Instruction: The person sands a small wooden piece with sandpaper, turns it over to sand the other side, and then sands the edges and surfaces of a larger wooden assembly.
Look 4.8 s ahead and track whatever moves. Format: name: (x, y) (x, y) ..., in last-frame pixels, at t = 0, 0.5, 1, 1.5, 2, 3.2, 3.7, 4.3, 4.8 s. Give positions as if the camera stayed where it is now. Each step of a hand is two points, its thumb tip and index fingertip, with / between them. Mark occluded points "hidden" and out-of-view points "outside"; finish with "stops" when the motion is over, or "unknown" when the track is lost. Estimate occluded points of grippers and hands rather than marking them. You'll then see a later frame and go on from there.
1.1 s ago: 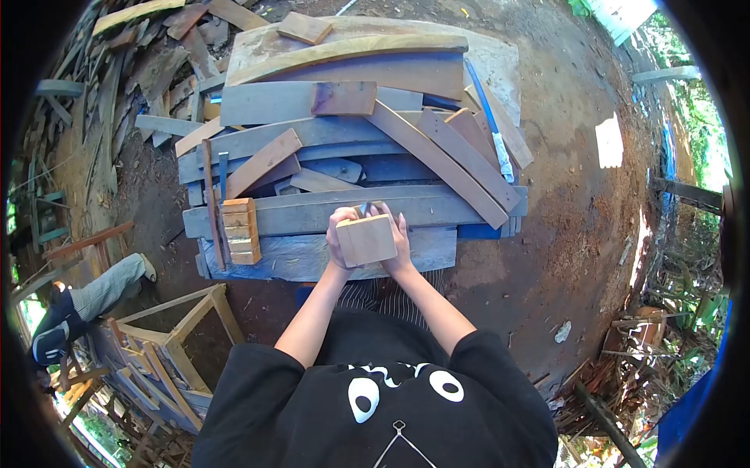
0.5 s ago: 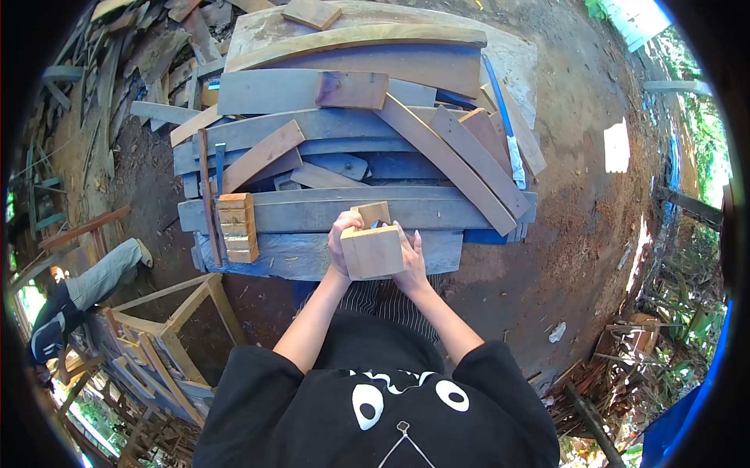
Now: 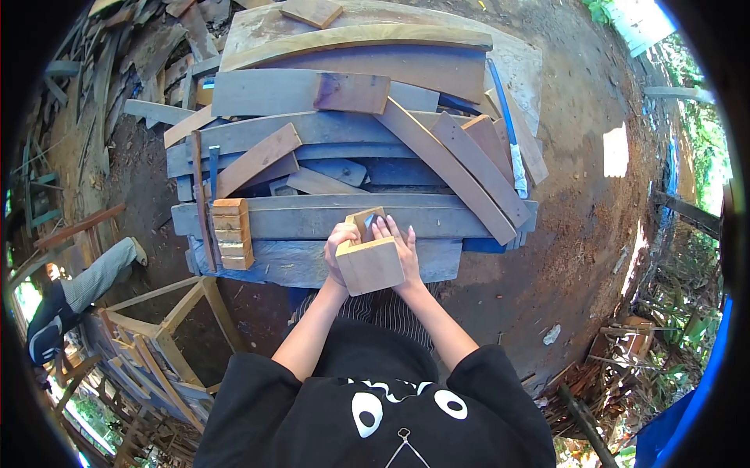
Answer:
small dark piece of sandpaper: (370, 221) (375, 236) (369, 221) (366, 218) (367, 224) (368, 220) (368, 220) (372, 231) (366, 206)
right hand: (378, 253)/(377, 227) (379, 256)/(378, 231) (377, 247)/(374, 223) (383, 245)/(374, 224) (380, 247)/(373, 224) (377, 249)/(375, 222) (375, 241)/(372, 215) (378, 252)/(375, 227) (373, 235)/(370, 211)

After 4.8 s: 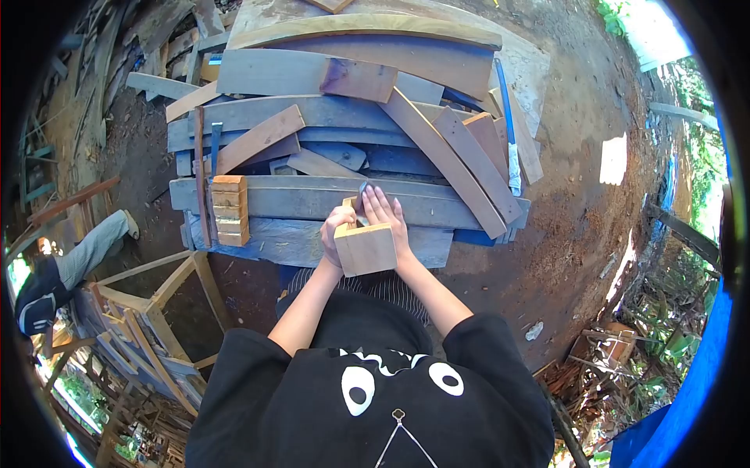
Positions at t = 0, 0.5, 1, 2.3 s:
small dark piece of sandpaper: (363, 191) (368, 215) (360, 190) (370, 187)
left hand: (368, 226)/(349, 219) (367, 225)/(348, 218) (367, 229)/(348, 219) (371, 243)/(346, 214)
right hand: (369, 219)/(367, 195) (371, 238)/(371, 213) (371, 221)/(366, 197) (374, 218)/(378, 193)

